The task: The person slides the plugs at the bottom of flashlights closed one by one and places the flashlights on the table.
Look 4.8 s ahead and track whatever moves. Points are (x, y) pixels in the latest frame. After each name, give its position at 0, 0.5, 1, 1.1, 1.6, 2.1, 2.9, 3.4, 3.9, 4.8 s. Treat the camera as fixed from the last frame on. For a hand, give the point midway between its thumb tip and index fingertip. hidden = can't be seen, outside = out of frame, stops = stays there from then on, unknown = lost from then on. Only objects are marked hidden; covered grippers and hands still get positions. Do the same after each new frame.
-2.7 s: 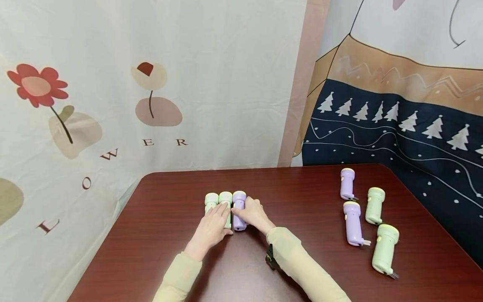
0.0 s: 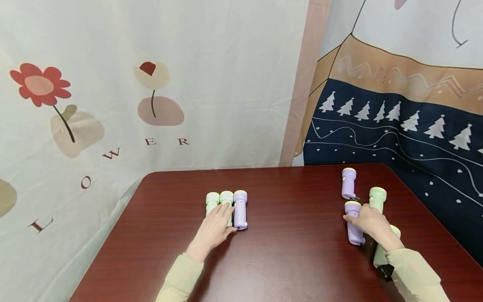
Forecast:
purple flashlight: (354, 223) (353, 223) (354, 222) (354, 223) (357, 213) (345, 203) (316, 200) (302, 200) (295, 200) (291, 201)
left hand: (227, 219) (227, 219) (227, 220) (227, 219) (228, 219) (230, 218) (254, 208) (273, 210) (281, 213) (283, 214)
right hand: (350, 216) (348, 223) (349, 223) (349, 222) (351, 213) (339, 203) (310, 198) (296, 197) (288, 198) (285, 198)

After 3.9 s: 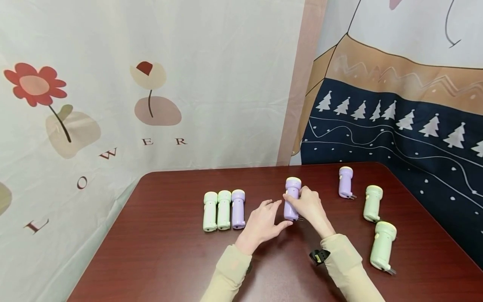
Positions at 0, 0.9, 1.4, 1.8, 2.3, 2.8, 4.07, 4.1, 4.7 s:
purple flashlight: (292, 199) (289, 199) (287, 200) (287, 200) (287, 199) (287, 199) (286, 202) stops
right hand: (286, 196) (283, 197) (281, 198) (280, 198) (280, 197) (280, 198) (280, 200) (280, 200) (276, 202)

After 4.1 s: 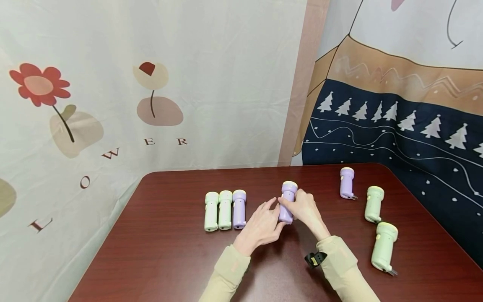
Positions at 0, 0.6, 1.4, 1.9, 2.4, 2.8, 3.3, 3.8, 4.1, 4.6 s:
purple flashlight: (288, 202) (284, 204) (281, 204) (277, 205) (263, 206) (255, 208) stops
left hand: (275, 214) (272, 215) (268, 215) (263, 217) (237, 217) (237, 218) (240, 219) (251, 218) stops
right hand: (281, 201) (277, 203) (273, 203) (269, 203) (256, 204) (247, 207) (245, 208) (263, 197) (290, 185) (338, 176)

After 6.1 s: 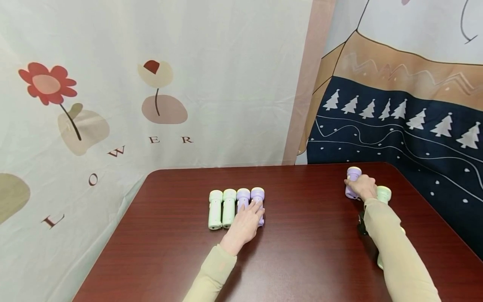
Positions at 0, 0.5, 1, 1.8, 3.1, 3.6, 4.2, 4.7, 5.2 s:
purple flashlight: (352, 183) (348, 183) (337, 187) (316, 190) (298, 195) (294, 195) (291, 197) stops
left hand: (253, 218) (253, 218) (253, 217) (252, 217) (282, 211) (285, 209) (284, 211) stops
right hand: (346, 183) (341, 184) (331, 186) (309, 189) (291, 194) (287, 195) (284, 196) stops

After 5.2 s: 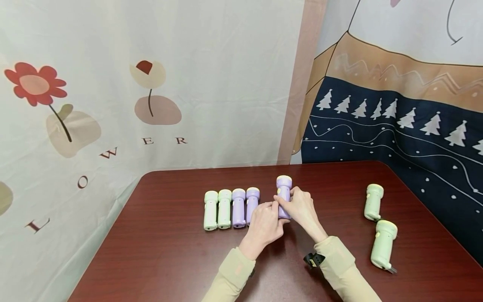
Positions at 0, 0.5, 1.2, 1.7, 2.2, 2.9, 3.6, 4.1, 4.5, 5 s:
purple flashlight: (284, 197) (283, 197) (282, 198) (283, 199) (284, 201) (284, 202) (279, 204) (270, 207) (267, 207) (266, 207)
left hand: (276, 212) (274, 213) (273, 214) (272, 216) (273, 217) (272, 215) (268, 217) (252, 222) (250, 221) (256, 220)
right hand: (276, 197) (275, 199) (275, 199) (275, 200) (276, 201) (276, 202) (271, 205) (262, 206) stops

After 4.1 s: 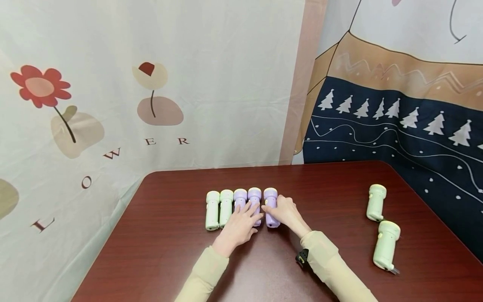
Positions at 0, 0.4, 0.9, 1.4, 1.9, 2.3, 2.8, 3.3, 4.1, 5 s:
left hand: (253, 223) (251, 221) (258, 220) (267, 221) stops
right hand: (263, 207) (261, 205) (261, 208) (269, 203) (276, 200) (292, 192) (344, 182) (373, 195) (366, 200) (370, 191)

